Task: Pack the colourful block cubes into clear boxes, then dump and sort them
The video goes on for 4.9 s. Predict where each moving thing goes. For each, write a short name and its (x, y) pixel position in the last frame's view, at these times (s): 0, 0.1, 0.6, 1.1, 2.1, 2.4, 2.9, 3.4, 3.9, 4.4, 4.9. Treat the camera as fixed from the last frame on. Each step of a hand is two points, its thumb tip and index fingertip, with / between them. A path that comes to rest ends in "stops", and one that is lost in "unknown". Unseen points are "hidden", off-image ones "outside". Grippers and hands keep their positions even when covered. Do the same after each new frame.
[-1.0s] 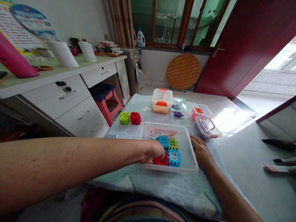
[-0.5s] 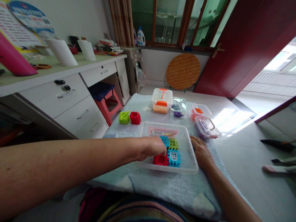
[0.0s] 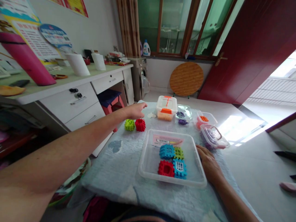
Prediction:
red block cube: (140, 125) (140, 125) (142, 126) (143, 127) (145, 123) (153, 115) (162, 156) hidden hidden hidden hidden
left hand: (143, 117)/(148, 107) (138, 125)/(144, 111) (138, 132)/(148, 120) (139, 131)/(150, 120) (142, 128)/(153, 116) (150, 125)/(163, 109) (161, 158)/(184, 143) unknown

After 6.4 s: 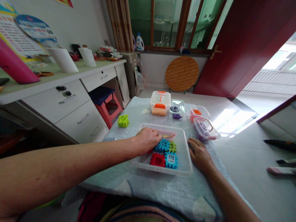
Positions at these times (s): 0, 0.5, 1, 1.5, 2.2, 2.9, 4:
red block cube: hidden (149, 148) (148, 139) stops
left hand: (154, 142)/(158, 139) (153, 140)/(155, 141) (143, 159)/(144, 165) (142, 156)/(143, 161) (144, 161)/(143, 167) (149, 152)/(148, 157) (148, 162)/(148, 167)

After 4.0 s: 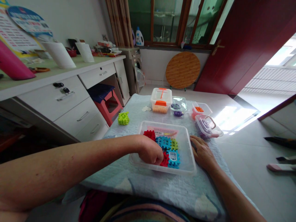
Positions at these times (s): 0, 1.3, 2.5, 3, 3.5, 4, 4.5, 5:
lime green block cube: (123, 118) (126, 119) (127, 122) (123, 120) (150, 144) (152, 155) (155, 158) (154, 158)
red block cube: (164, 159) (169, 162) stops
left hand: (149, 161)/(149, 166) (121, 125)/(131, 110) (124, 127)/(131, 111) (122, 126)/(128, 107) (145, 153)/(166, 128) (147, 162)/(160, 150) (145, 163)/(161, 150) (147, 153)/(153, 154)

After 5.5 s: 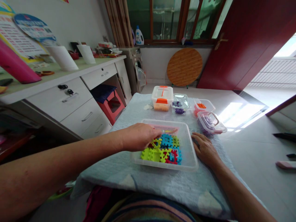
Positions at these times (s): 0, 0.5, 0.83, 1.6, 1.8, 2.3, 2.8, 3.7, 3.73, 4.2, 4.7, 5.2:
red block cube: (150, 132) (150, 132) (150, 132) (150, 132) (150, 132) (149, 139) stops
lime green block cube: (154, 154) (156, 156) (158, 160) (153, 156) (151, 154) stops
red block cube: (171, 158) (171, 158) (171, 158) (171, 158) (171, 158) (171, 158) (171, 158) (171, 158) (171, 158) (171, 158) (171, 158) (162, 151)
left hand: (151, 143)/(156, 142) (151, 149)/(154, 154) (164, 154)/(172, 160) (150, 147)/(156, 152) (150, 136)/(154, 139) (147, 134)/(152, 135) (143, 138)/(146, 144) unknown
right hand: (192, 143)/(190, 136) (193, 143)/(190, 136) (193, 143)/(190, 136) (193, 142)/(189, 136) (193, 143)/(190, 136) (193, 143)/(190, 136) (193, 143)/(190, 136) (193, 143)/(188, 137) (193, 143)/(188, 137) (193, 143)/(188, 137) (192, 142)/(189, 138) (177, 137)/(175, 133)

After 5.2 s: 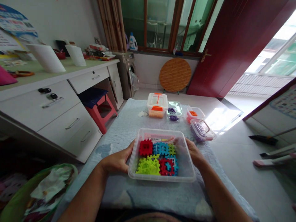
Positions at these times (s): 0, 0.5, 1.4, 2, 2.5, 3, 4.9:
clear open plastic box: (161, 155) (161, 153) (148, 138) (137, 143) (141, 143) (142, 130) hidden
red block cube: (146, 147) (146, 145) (153, 130) (147, 134) (149, 134) (145, 122) (165, 150)
lime green block cube: (148, 166) (147, 161) (140, 132) (137, 138) (138, 136) (135, 116) (170, 138)
red block cube: (166, 167) (165, 165) (137, 146) (132, 153) (131, 151) (127, 127) hidden
blue block cube: (161, 149) (161, 147) (152, 145) (146, 150) (145, 151) (136, 136) (153, 139)
blue block cube with white window: (174, 165) (172, 164) (137, 153) (129, 157) (126, 155) (119, 136) (160, 173)
olive green block cube: (172, 150) (172, 149) (152, 154) (145, 160) (143, 161) hidden (147, 151)
right hand: (175, 147)/(172, 141) (174, 148)/(171, 142) (170, 164)/(159, 148) (170, 180)/(157, 156) (171, 185)/(155, 161) (168, 167)/(160, 156) (173, 150)/(172, 137)

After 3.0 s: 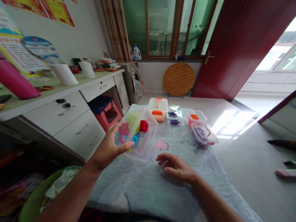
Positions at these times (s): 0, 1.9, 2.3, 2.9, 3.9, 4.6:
clear open plastic box: (137, 133) hidden hidden (130, 107) (132, 101) (132, 102)
red block cube: (143, 126) (164, 154) stops
lime green block cube: (131, 121) (169, 142) (168, 142) stops
blue block cube: (135, 139) (152, 142) stops
blue block cube with white window: (120, 139) (160, 178) stops
right hand: (164, 170)/(158, 159) (172, 154)/(171, 140) (172, 154)/(172, 141) (173, 154)/(172, 142) (173, 154)/(172, 142) (173, 156)/(171, 140)

